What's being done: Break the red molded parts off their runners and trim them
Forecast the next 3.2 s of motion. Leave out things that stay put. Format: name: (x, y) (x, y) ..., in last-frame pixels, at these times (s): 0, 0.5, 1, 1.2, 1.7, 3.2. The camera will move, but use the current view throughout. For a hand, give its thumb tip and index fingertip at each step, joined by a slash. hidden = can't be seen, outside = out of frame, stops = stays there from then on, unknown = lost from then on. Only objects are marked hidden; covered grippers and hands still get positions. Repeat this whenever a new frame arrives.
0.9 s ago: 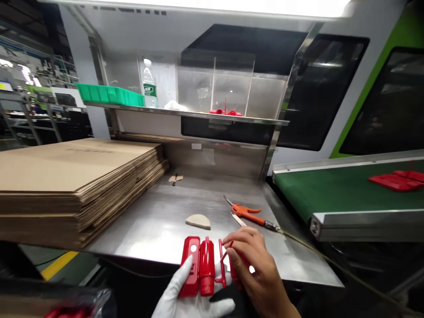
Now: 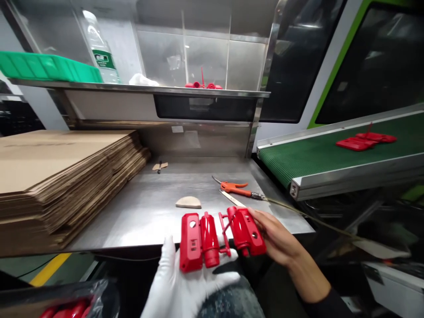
red molded plastic part: (199, 241) (205, 270) (197, 271) (185, 272) (178, 267) (222, 266)
red molded plastic part: (246, 231) (251, 246) (250, 251) (245, 260) (228, 264) (258, 244)
thin red plastic runner: (225, 234) (233, 256) (228, 264) (215, 270) (195, 266) (249, 260)
left hand: (184, 234)/(215, 226) (175, 243)/(227, 244) (177, 260)/(202, 246) (169, 259)/(195, 249) (169, 251)/(187, 246) (230, 295)/(224, 241)
right hand: (249, 209)/(240, 210) (254, 223)/(241, 212) (258, 233)/(243, 218) (256, 244)/(239, 229) (248, 264)/(227, 233) (264, 241)/(256, 229)

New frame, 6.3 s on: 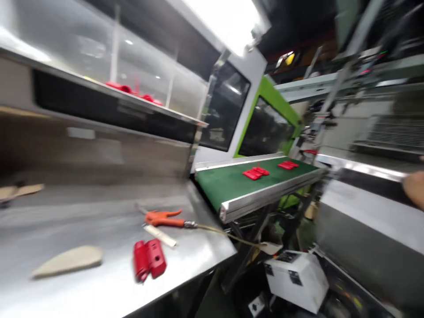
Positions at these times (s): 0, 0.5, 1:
flat beige trimming knife: (160, 235) (151, 234) (167, 237)

